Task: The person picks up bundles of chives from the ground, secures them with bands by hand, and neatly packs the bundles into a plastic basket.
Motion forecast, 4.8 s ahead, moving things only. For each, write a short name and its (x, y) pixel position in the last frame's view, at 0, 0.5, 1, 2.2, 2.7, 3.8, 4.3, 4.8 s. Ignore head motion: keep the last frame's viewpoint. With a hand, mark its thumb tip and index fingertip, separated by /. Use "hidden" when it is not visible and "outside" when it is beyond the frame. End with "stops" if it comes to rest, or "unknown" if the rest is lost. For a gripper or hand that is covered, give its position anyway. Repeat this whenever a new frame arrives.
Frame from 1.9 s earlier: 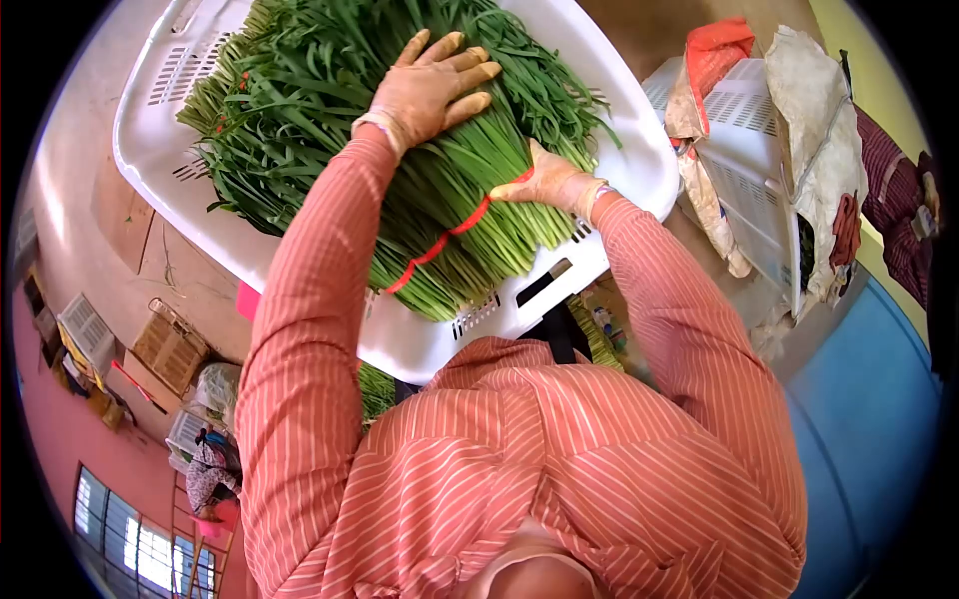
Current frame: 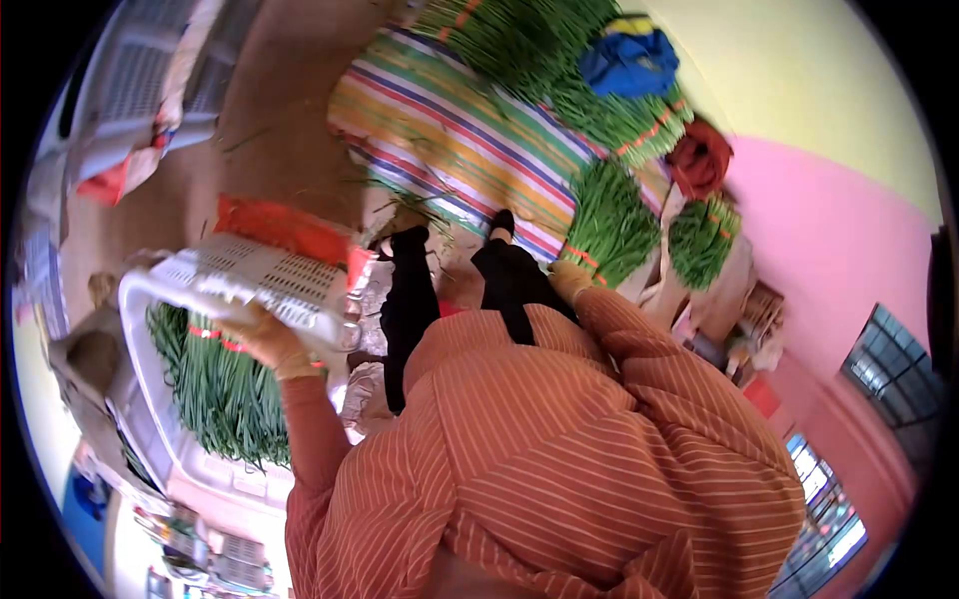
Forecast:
chive bundle with red band: (587, 217) (587, 217) (583, 231) (499, 188) (456, 241) (393, 318) (255, 342) (284, 361)
left hand: (240, 305)/(215, 312) (226, 315)/(237, 318) (354, 272)/(323, 292) (500, 264)/(490, 219) (533, 568)/(362, 499) (507, 580)/(461, 550) outside/(210, 579) outside/(253, 593)
right hand: (546, 273)/(547, 266) (567, 279)/(580, 276) (561, 253)/(586, 259) (582, 252)/(490, 344) (542, 461)/(496, 382) outside outside outside/(507, 534)

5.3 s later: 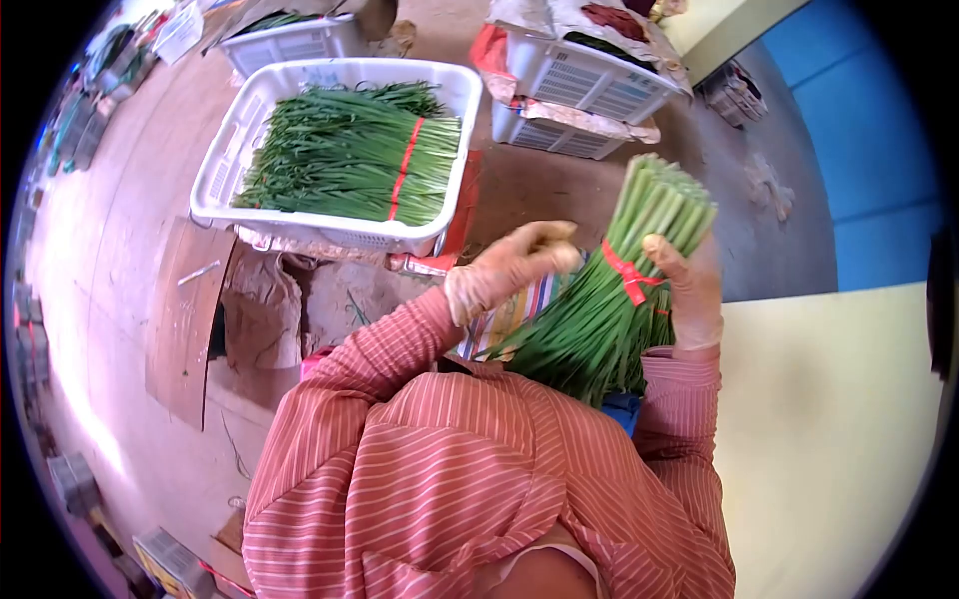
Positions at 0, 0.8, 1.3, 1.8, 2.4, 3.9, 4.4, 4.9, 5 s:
chive bundle with red band: (614, 292) (369, 36) (377, 81) (369, 56) (377, 91) stops
left hand: (571, 258)/(564, 232) (366, 45)/(382, 39) (380, 97)/(365, 110) (444, 124)/(438, 127) (396, 94)/(397, 86) (433, 162)/(424, 131) (354, 226)/(366, 219) (376, 245)/(374, 241) (401, 234)/(395, 235)
right hand: (648, 242)/(658, 200) (432, 86)/(450, 39) (421, 111)/(416, 86) (417, 79)/(406, 53) (430, 119)/(430, 94) (567, 375)/(569, 382) (588, 338)/(589, 343) stops

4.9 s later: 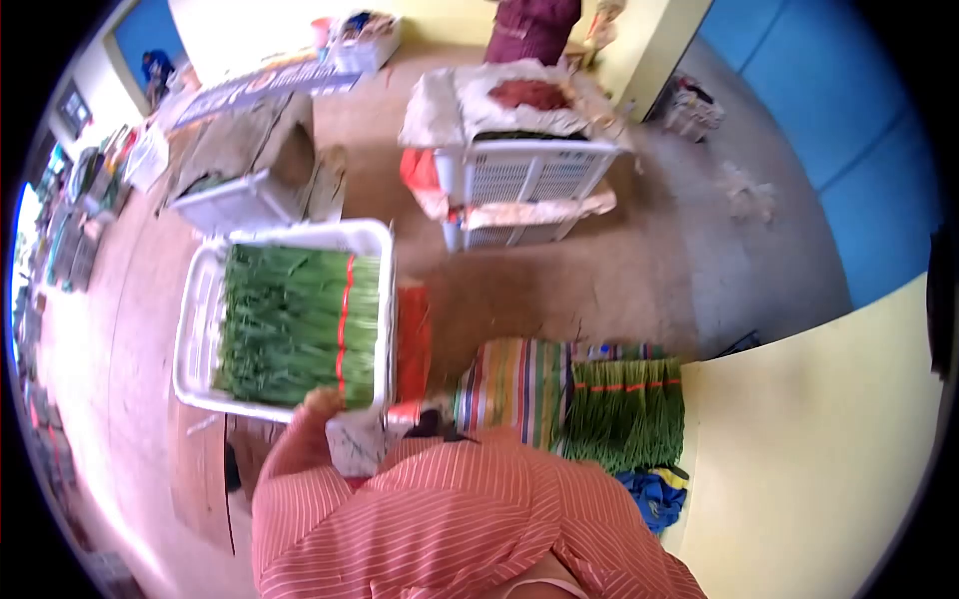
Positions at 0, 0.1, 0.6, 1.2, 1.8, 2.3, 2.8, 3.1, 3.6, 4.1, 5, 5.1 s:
left hand: (344, 403)/(342, 397) (359, 397)/(356, 395) (338, 407)/(338, 399) (273, 299)/(271, 277) (275, 276)/(273, 262) (282, 271)/(281, 244) (297, 279)/(296, 250) (299, 280)/(297, 251) (297, 289)/(294, 258) (376, 433)/(373, 403) (361, 385)/(350, 371) (361, 390)/(346, 374)
right hand: (559, 455)/(564, 456) (559, 460)/(564, 462) (550, 447)/(556, 447) (302, 284)/(314, 258) (276, 281)/(288, 256) (342, 278)/(354, 245) (354, 287)/(365, 252) (358, 287)/(368, 256) (381, 401)/(394, 389) (404, 535)/(407, 536) (434, 581)/(441, 586) (447, 579)/(456, 585)

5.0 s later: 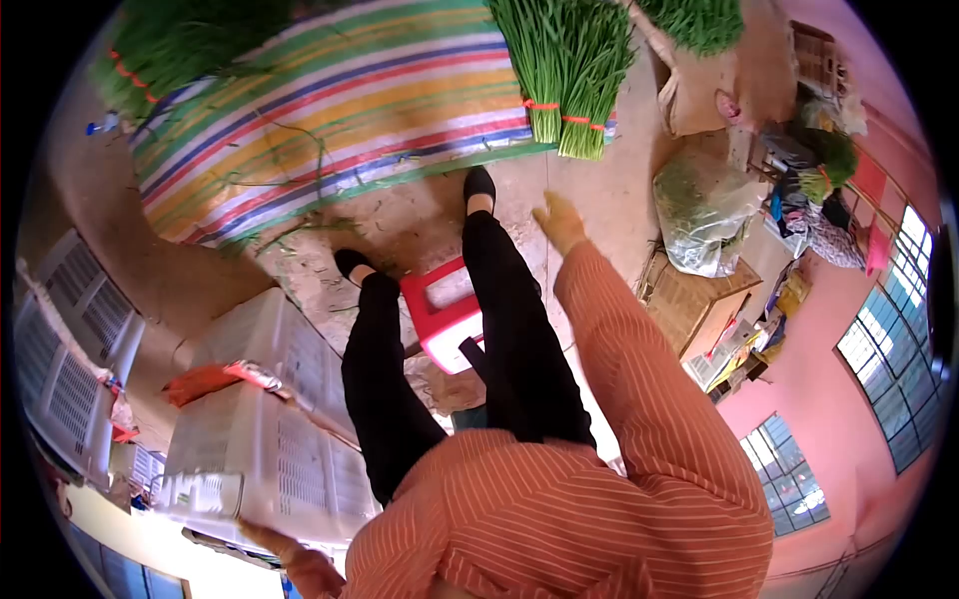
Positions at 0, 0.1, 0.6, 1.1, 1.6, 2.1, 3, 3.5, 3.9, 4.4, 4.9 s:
chive bundle with red band: (536, 63) (536, 63) (538, 85) (440, 132) outside outside outside outside outside outside outside
left hand: (233, 519)/(239, 502) (235, 522)/(243, 510) (226, 503)/(231, 501) (235, 526)/(236, 507) (293, 517)/(213, 512) outside outside outside outside outside outside
right hand: (533, 209)/(546, 188) (534, 169)/(549, 149) (527, 116)/(568, 97) (474, 180)/(456, 186) (312, 542)/(296, 514) outside outside unknown

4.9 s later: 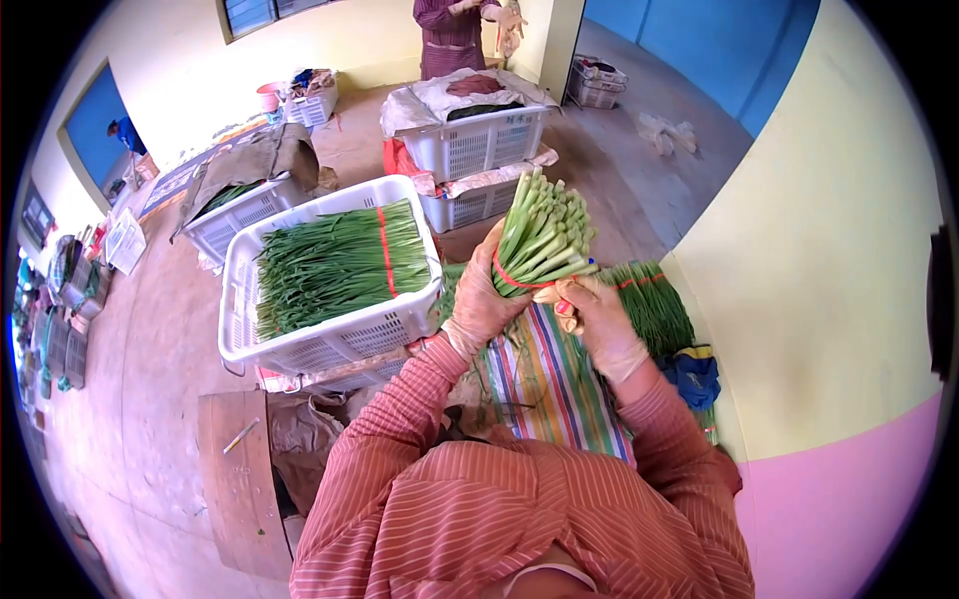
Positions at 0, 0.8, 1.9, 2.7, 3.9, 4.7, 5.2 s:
chive bundle with red band: (524, 270) (516, 295) (494, 334) (356, 258) (295, 333) stops
left hand: (540, 293)/(503, 224) (547, 298)/(506, 244) (482, 319)/(491, 302) (296, 237)/(338, 223) (270, 316)/(277, 313) (272, 334)/(264, 328) (261, 350)/(270, 330)
right hand: (564, 279)/(553, 298) (550, 289)/(561, 286) (547, 312)/(536, 338) (352, 240)/(378, 199) (293, 338)/(279, 312) (296, 338)/(295, 303) (299, 343)/(288, 314)

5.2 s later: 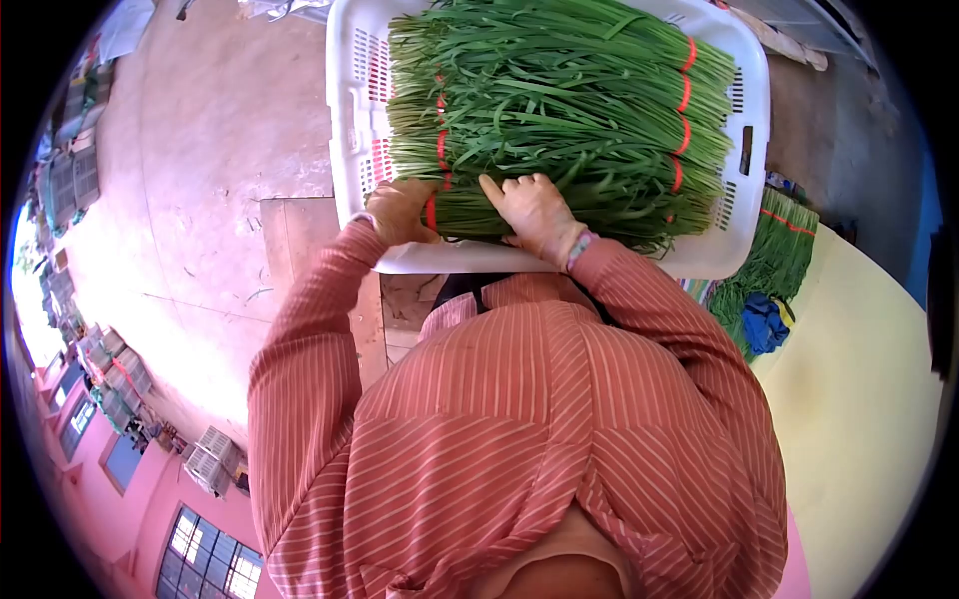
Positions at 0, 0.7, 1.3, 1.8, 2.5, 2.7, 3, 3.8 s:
chive bundle with red band: (482, 213) (491, 209) (509, 211) (516, 214) (530, 225) (572, 204) (572, 204) hidden
left hand: (432, 238)/(440, 188) (503, 231)/(480, 166) (504, 238)/(479, 172) (507, 234)/(471, 184) (497, 228)/(467, 171) (501, 215)/(477, 162) (628, 239)/(631, 193) (701, 286)/(731, 255)
right hand: (512, 243)/(489, 176) (515, 219)/(497, 194) (568, 241)/(567, 237) (577, 239)/(591, 229) (631, 267)/(633, 273) (667, 325)/(662, 322) (661, 359)/(658, 360) (604, 411)/(597, 411)

